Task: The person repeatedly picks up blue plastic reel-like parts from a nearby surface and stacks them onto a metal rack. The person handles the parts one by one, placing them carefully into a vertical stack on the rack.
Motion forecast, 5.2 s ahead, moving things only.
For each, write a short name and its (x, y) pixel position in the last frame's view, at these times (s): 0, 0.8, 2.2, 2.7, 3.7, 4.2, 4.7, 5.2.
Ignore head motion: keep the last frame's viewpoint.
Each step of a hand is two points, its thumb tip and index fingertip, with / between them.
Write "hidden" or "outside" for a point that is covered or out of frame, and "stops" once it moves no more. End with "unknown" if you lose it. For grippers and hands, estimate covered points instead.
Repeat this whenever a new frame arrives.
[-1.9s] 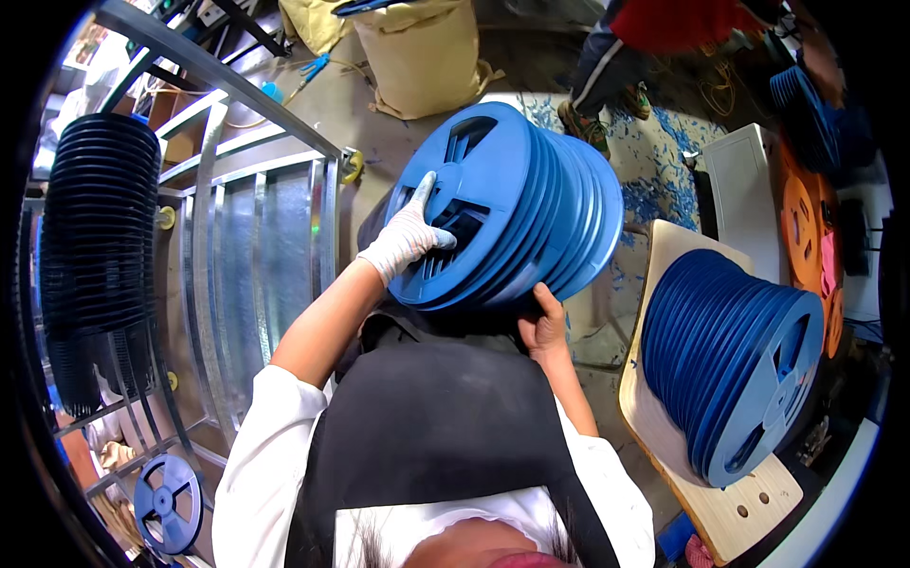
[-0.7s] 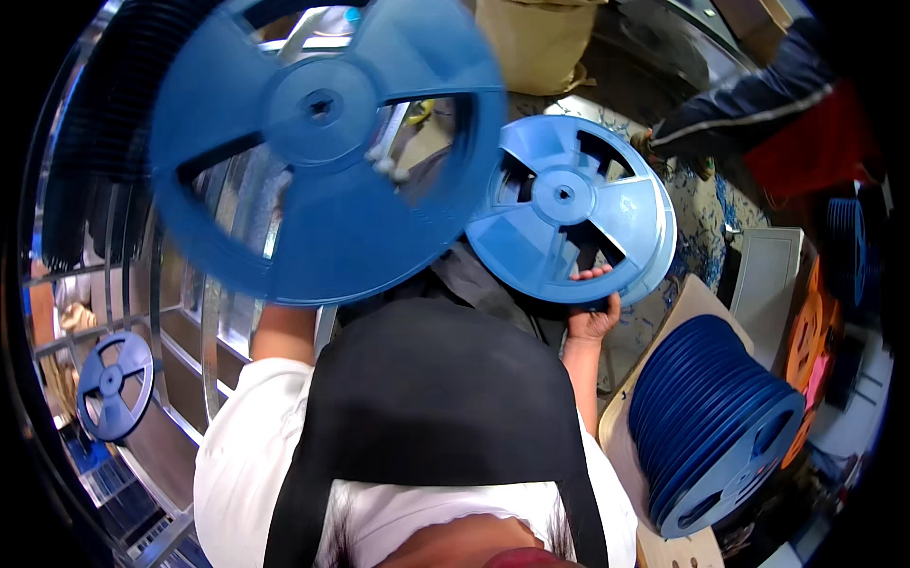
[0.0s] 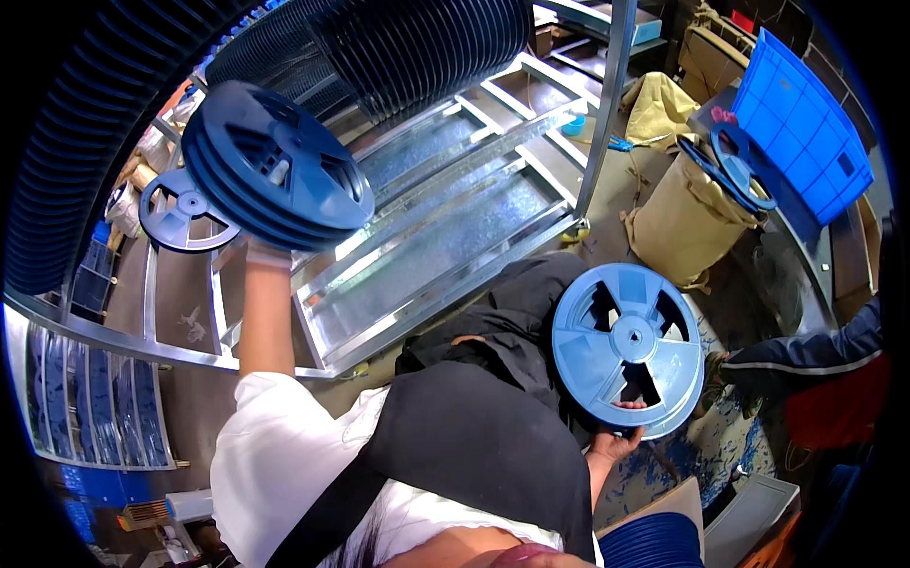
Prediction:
large stack of blue plastic reels: (630, 348) (635, 359) (639, 356) (640, 357) (645, 349) (641, 357) (651, 399) (649, 402)
small bunch of blue plastic reels: (279, 165) (324, 79) (326, 83) (317, 77) (264, 129) (362, 169) (647, 342) (640, 358)
single blue plastic reel: hidden hidden hidden hidden hidden (394, 164) (648, 330) (642, 346)
left hand: (256, 170)/(280, 149) (314, 83)/(334, 73) (319, 67)/(339, 68) (310, 63)/(325, 63) (270, 125)/(273, 111) (374, 199)/(392, 172) (611, 354)/(644, 294) (620, 374)/(639, 322)
right hand: (643, 423)/(643, 402) (642, 436)/(645, 416) (643, 429)/(645, 412) (642, 429)/(645, 410) (680, 411)/(677, 390) (670, 426)/(667, 401) (634, 447)/(634, 415) (626, 442)/(631, 416)

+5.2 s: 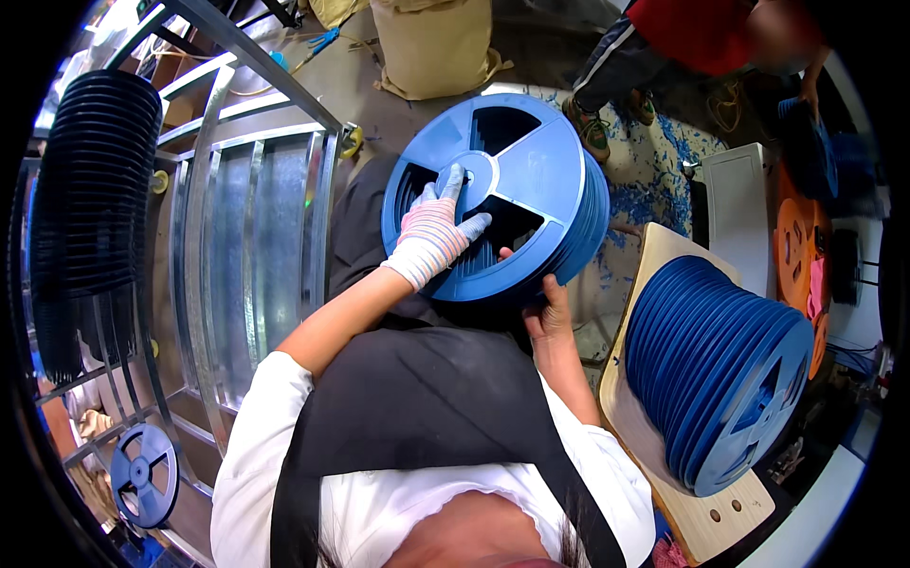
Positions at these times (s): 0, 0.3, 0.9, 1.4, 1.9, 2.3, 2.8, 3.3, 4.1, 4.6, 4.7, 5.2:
large stack of blue plastic reels: (533, 220) (524, 216) (521, 200) (474, 199) (480, 201) (477, 198) stops
small bunch of blue plastic reels: (486, 192) (492, 191) (465, 196) hidden hidden hidden hidden hidden hidden hidden hidden hidden
single blue plastic reel: (476, 182) (483, 182) (448, 184) (170, 273) (102, 370) (145, 433) (89, 350) (80, 300) (91, 286) (88, 289) (86, 291) (76, 302)
left hand: (483, 223)/(453, 166) (490, 224)/(459, 164) (464, 290)/(478, 236) (102, 370)/(111, 335) (69, 444)/(67, 413) (123, 501)/(117, 480) (56, 400)/(56, 393) (55, 307)/(64, 275) (82, 294)/(88, 269) (71, 299)/(87, 273) (73, 305)/(87, 281) (69, 297)/(61, 301)
right hand: (549, 277)/(534, 243) (538, 270)/(516, 243) (538, 260)/(535, 236) (549, 254)/(546, 221) (553, 247)/(551, 217) (553, 244)/(549, 214) (554, 241)/(549, 214) (561, 243)/(558, 216) stops

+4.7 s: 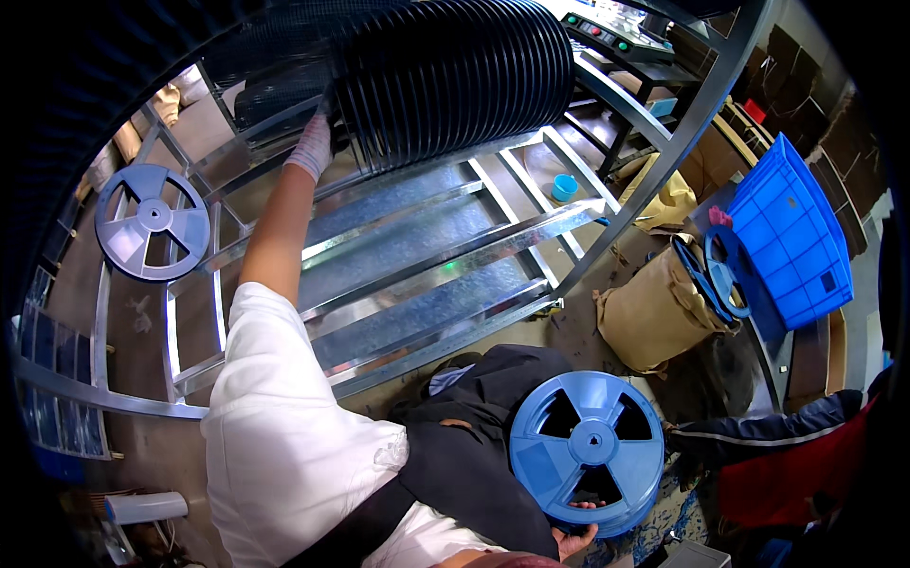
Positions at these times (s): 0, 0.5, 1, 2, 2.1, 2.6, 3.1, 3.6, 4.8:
single blue plastic reel: (341, 102) (340, 99) (283, 119) (256, 139) (268, 132) (326, 99) (342, 104) stops
left hand: (326, 88)/(348, 97) (346, 88)/(333, 72) (240, 70)/(242, 56) (235, 64)/(238, 44) (241, 59)/(247, 38) (310, 80)/(309, 66) (342, 94)/(338, 84) (336, 94)/(342, 87) (311, 85)/(310, 67)

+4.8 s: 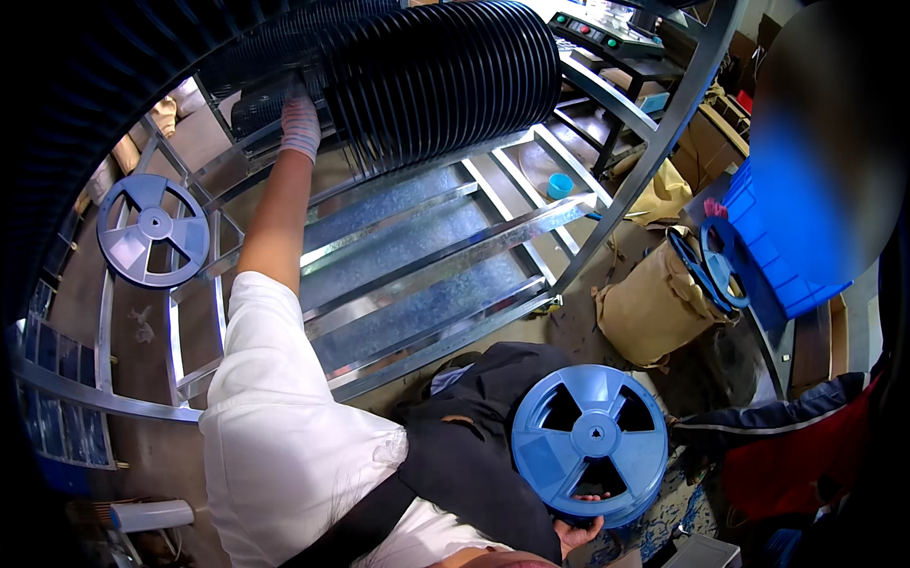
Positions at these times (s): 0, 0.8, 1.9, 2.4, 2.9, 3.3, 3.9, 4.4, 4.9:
large stack of blue plastic reels: (591, 443) (614, 437) (596, 431) (591, 431) (586, 442) (575, 443) stops
small bunch of blue plastic reels: hidden hidden (609, 418) (601, 416) (586, 421) (609, 322) (593, 352) (595, 366) (589, 380)
left hand: (297, 93)/(295, 76) (544, 431)/(581, 424) (533, 473)/(596, 460) (543, 476)/(588, 479) (556, 438)/(588, 397) (580, 331)/(605, 352) (567, 344)/(597, 370) (569, 366)/(593, 386) (569, 389)/(585, 345)
right hand: (602, 512)/(611, 492) (635, 484)/(631, 455) (558, 502)/(587, 494) (594, 495)/(587, 469) (576, 505)/(566, 480) (580, 511)/(570, 492) stops

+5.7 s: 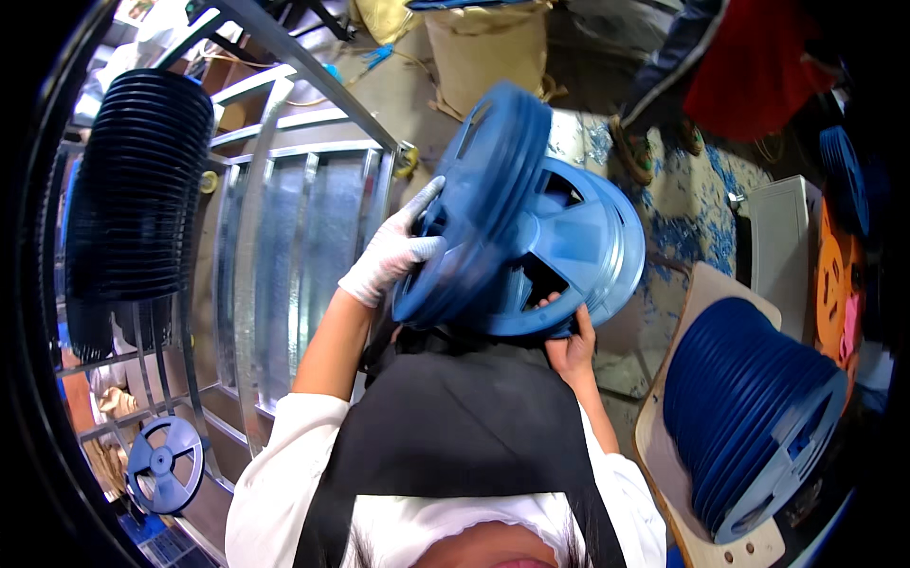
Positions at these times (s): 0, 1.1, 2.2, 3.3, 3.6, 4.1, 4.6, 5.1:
large stack of blue plastic reels: (543, 244) (521, 233) (528, 227) (517, 233) (514, 235) (551, 246) (545, 238) (541, 236)
small bunch of blue plastic reels: (473, 206) (193, 355) (141, 280) hidden hidden hidden hidden hidden
small bunch of blue plastic reels: hidden hidden hidden hidden (505, 226) (511, 217) (405, 176) (387, 170)
left hand: (442, 243)/(443, 184) (195, 384)/(213, 337) (141, 287)/(132, 272) (101, 342)/(94, 342) (383, 240)/(360, 193) (501, 244)/(489, 188) (365, 197)/(432, 182) (373, 190)/(427, 182)
right hand: (583, 304)/(564, 291) (593, 287)/(568, 276) (600, 284)/(576, 276) (592, 296)/(570, 284) (584, 297)/(562, 286) (588, 301)/(569, 281) (592, 305)/(575, 277) (603, 299)/(577, 273)

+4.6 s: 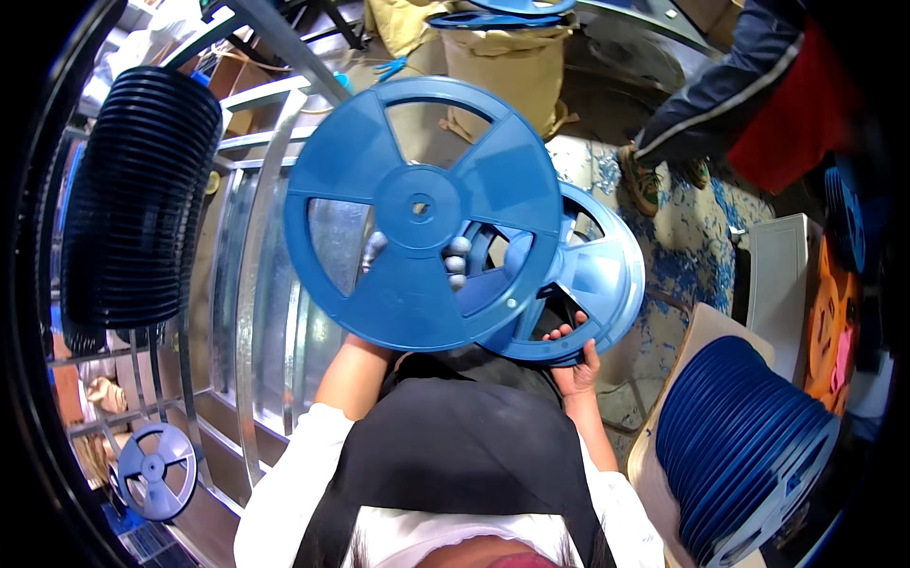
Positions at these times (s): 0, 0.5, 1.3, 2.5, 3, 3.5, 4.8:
large stack of blue plastic reels: (552, 273) (548, 270) (549, 270) (544, 264) (546, 257) (551, 246) (537, 273)
small bunch of blue plastic reels: (421, 212) (402, 203) (492, 222) (170, 442) (125, 347) (138, 301) hidden
left hand: (379, 232)/(448, 219) (388, 224)/(442, 217) (479, 254)/(482, 213) (185, 474)/(185, 420) (119, 355)/(120, 344) (143, 313)/(136, 299) (325, 287)/(302, 242)
right hand: (594, 341)/(578, 312) (605, 335)/(581, 308) (592, 334)/(571, 308) (602, 313)/(580, 288) (607, 308)/(587, 283) (607, 306)/(589, 283) (606, 335)/(585, 316)

